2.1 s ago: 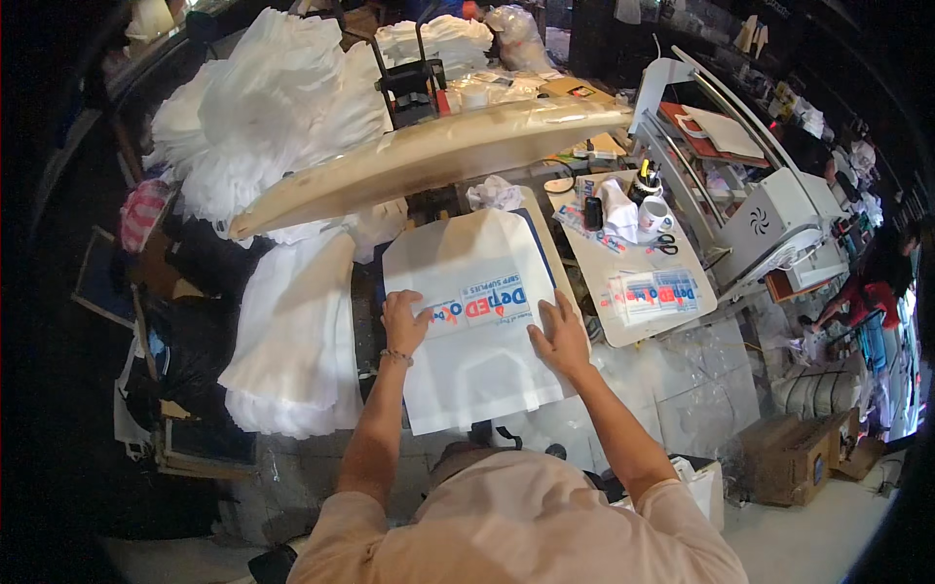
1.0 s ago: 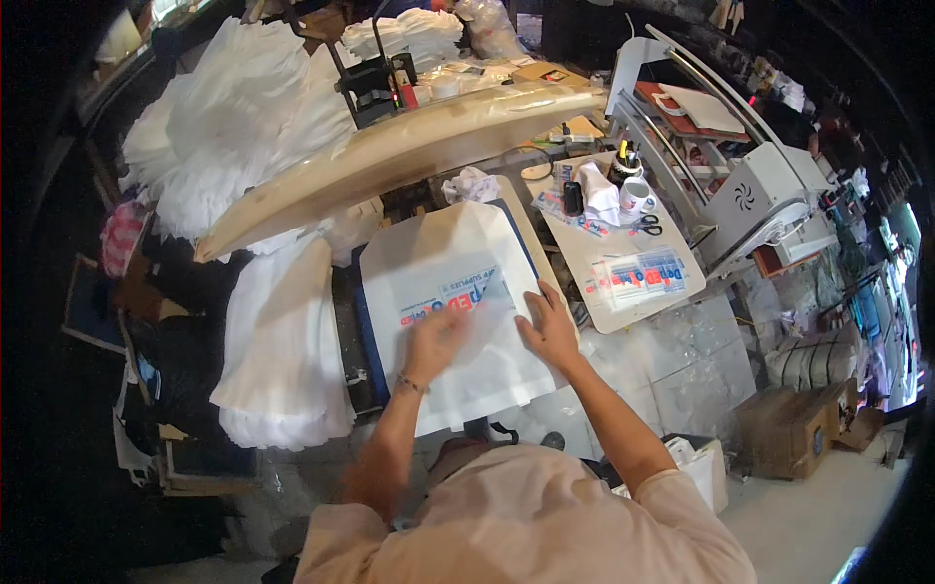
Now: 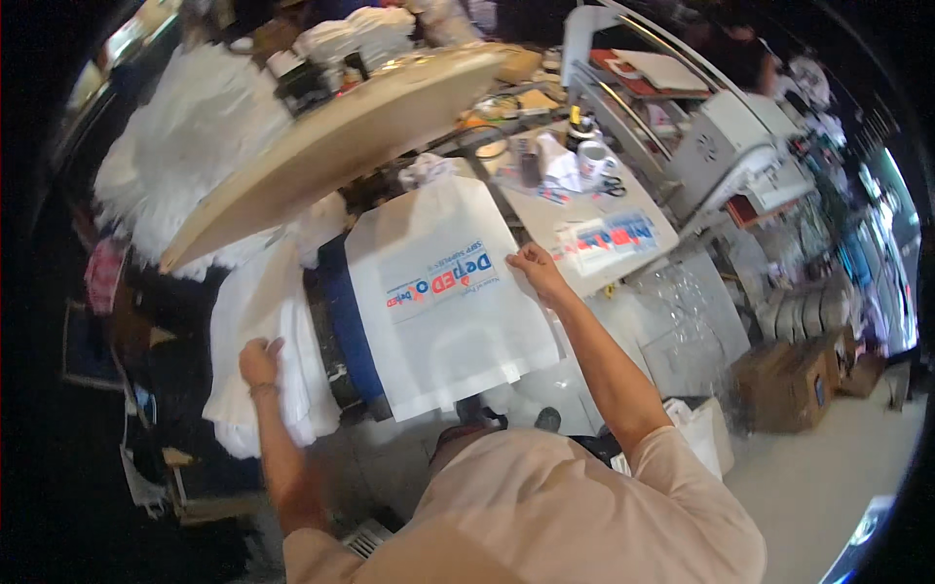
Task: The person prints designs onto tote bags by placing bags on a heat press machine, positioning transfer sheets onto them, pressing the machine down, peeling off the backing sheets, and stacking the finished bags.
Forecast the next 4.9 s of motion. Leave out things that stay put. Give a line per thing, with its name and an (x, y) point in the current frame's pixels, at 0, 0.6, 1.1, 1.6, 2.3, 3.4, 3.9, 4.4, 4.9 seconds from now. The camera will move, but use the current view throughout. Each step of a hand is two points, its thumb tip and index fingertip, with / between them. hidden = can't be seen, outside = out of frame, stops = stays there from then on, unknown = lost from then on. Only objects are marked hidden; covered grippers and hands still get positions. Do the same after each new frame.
white tote bag: (450, 296) (721, 356) (694, 478) (702, 427) stops
white tote bag: (263, 339) (378, 324) (385, 322) (433, 301) (427, 319) (424, 294) (424, 294) (424, 294) hidden
clear logo transfer sheet: (609, 239) (609, 239) (609, 239) (609, 239) (609, 239) (433, 270) (418, 279) hidden hidden
heat press upper platen with lever handle: (336, 146) (336, 146) (336, 146) (336, 146) (336, 146) (336, 146) (360, 198) (396, 266) (419, 284)
left hand: (277, 345)/(265, 349) (397, 304)/(395, 275) (412, 273)/(407, 250) (426, 310)/(404, 292) (381, 404)/(364, 400) (305, 213)/(285, 168) unknown
right hand: (507, 259)/(518, 262) (697, 403)/(721, 397) (651, 487)/(662, 499) (665, 390)/(667, 389) (616, 262)/(612, 253) (426, 309)/(418, 286) (412, 318)/(403, 294) (442, 413)/(435, 403) (419, 449)/(407, 412)

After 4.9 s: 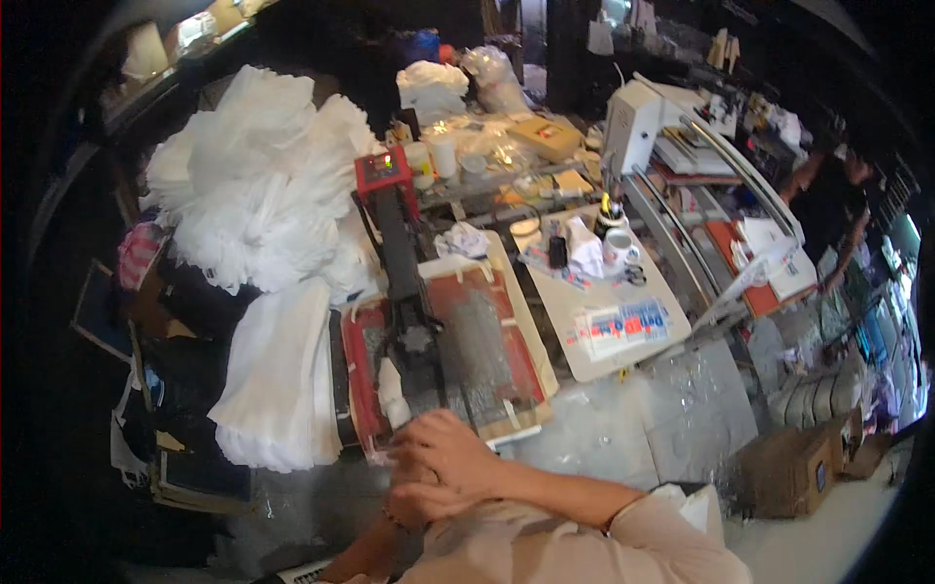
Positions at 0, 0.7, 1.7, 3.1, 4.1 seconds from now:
left hand: (484, 493)/(474, 468) (433, 388)/(427, 374) (437, 349)/(431, 332) stops
right hand: (409, 495)/(406, 462) (443, 422)/(442, 408) (416, 464)/(431, 455) stops

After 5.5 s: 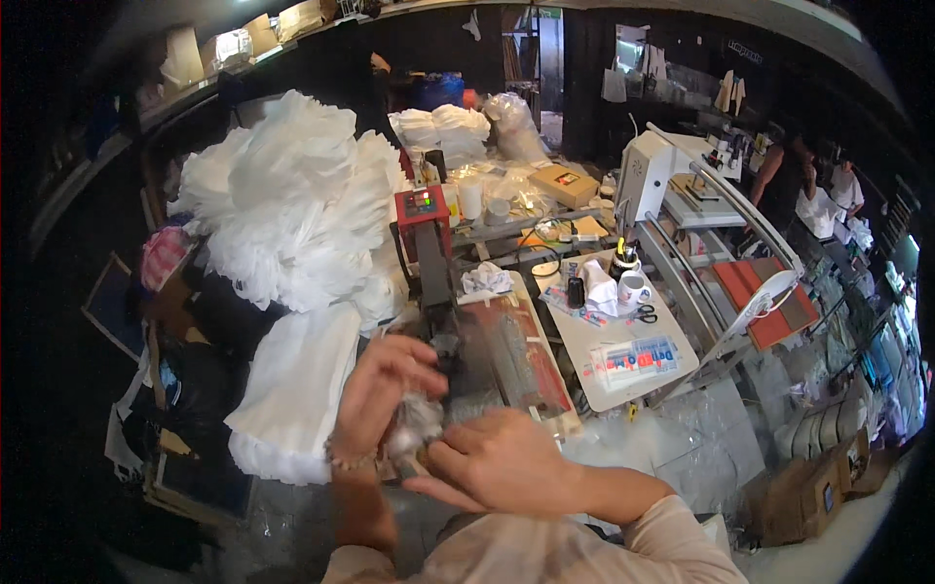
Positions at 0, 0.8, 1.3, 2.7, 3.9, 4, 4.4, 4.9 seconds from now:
white tote bag: hidden (462, 381) (462, 381) (462, 381) (465, 384) (465, 384) (591, 398) (732, 521)
white tote bag: (292, 387) (292, 387) (292, 387) (292, 387) (292, 387) (292, 387) (326, 387) (435, 416)
clear logo transfer sheet: hidden (463, 363) (463, 363) (469, 366) (410, 390) hidden hidden hidden
heat press upper platen with lever handle: (475, 365) (434, 259) (423, 244) stops
left hand: (404, 370)/(417, 356) outside (438, 382)/(439, 357) (463, 400)/(462, 398) (424, 404)/(417, 398) (349, 386)/(332, 376) (309, 396)/(297, 391) (436, 381)/(428, 365)
right hand: (423, 487)/(457, 462) (485, 405)/(495, 370) (486, 410)/(493, 377) (527, 388)/(539, 367) (524, 365)/(540, 366) (521, 368)/(538, 368) (637, 403)/(645, 403) (690, 563)/(706, 568)

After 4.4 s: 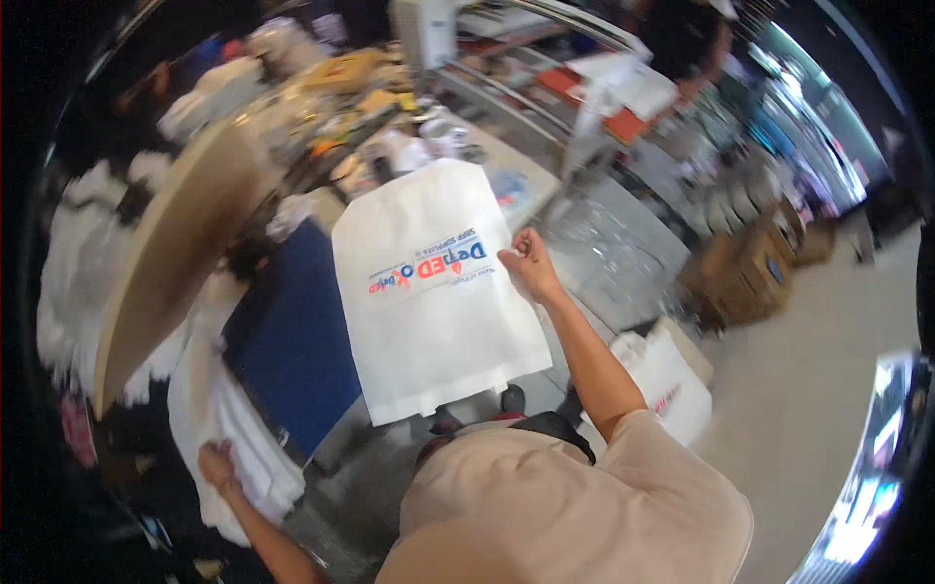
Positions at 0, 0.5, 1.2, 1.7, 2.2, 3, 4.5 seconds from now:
white tote bag: (435, 289) (701, 333) (626, 372) stops
white tote bag: (226, 423) (320, 398) (400, 326) (350, 336) (327, 339) (335, 339) (322, 344)
clear logo transfer sheet: (491, 208) (491, 208) (491, 208) (491, 208) (488, 209) (483, 206) (306, 329)
heat press upper platen with lever handle: (175, 241) (175, 241) (175, 241) (175, 241) (175, 241) (175, 241) (212, 260)
left hand: (228, 437)/(218, 441) (296, 352)/(282, 340) (369, 318)/(356, 327) (306, 414)/(284, 417) (300, 407)/(290, 408) (303, 414)/(296, 420) (76, 200)/(62, 179)
right hand: (510, 256)/(520, 253) (666, 383)/(686, 381) (629, 399)/(646, 406) (492, 242)/(484, 220) (502, 232)/(490, 222) (494, 218)/(492, 213) (330, 363)/(315, 330)

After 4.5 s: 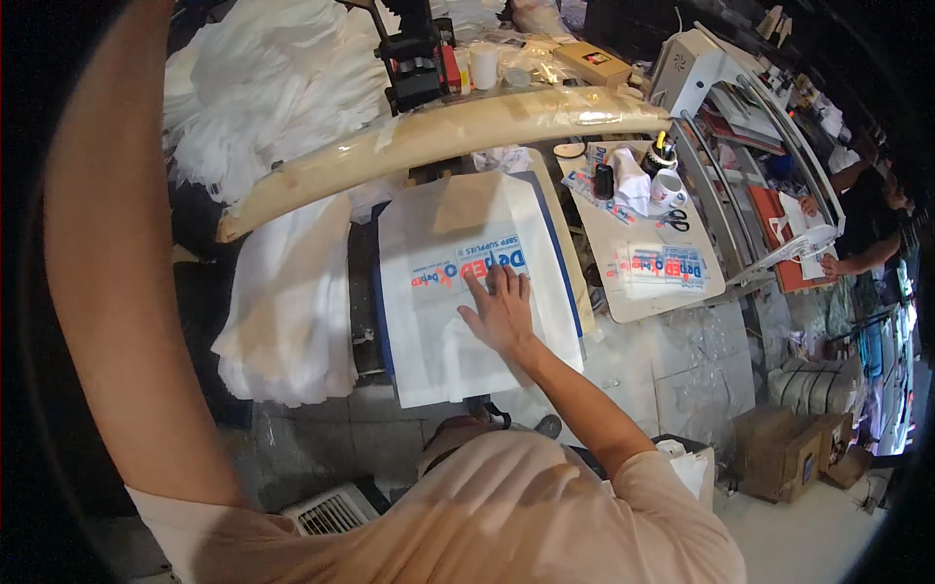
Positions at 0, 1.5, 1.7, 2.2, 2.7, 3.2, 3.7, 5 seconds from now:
heat press upper platen with lever handle: (438, 143) (491, 285) (489, 288) (481, 278) (471, 283) (476, 277) stops
left hand: outside (531, 408)/(500, 406) (531, 411)/(501, 408) (491, 348)/(474, 340) (484, 268)/(465, 267) (484, 268)/(463, 267) (484, 270)/(462, 270) (469, 250)/(443, 246)

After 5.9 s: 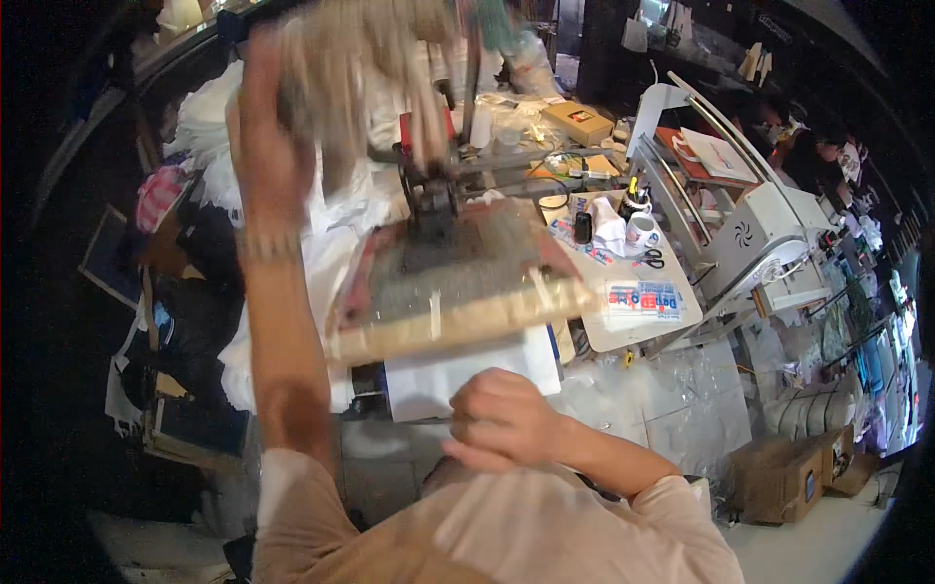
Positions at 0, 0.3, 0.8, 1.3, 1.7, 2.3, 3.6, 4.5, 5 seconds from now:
white tote bag: (467, 372) (467, 372) (467, 372) (467, 372) (467, 372) (467, 372) (464, 290) (468, 299) (697, 351)
clear logo transfer sheet: hidden (454, 292) (454, 292) (454, 292) (453, 295) (453, 291) (480, 309) hidden hidden
heat press upper platen with lever handle: (453, 277) (431, 177) (426, 157) stops
left hand: (234, 67)/(285, 42) outside (327, 85)/(331, 74) (416, 320)/(396, 303) (410, 310)/(398, 301) (439, 322)/(440, 322) (485, 343)/(485, 341) (544, 443)/(552, 436) (537, 444)/(551, 432)
right hand: (454, 443)/(450, 420) (479, 375)/(472, 346) (489, 351)/(498, 316) (509, 348)/(512, 322) (515, 344)/(527, 312) (513, 342)/(525, 315) (543, 317)/(542, 309) (515, 310)/(532, 309) (655, 358)/(661, 355)

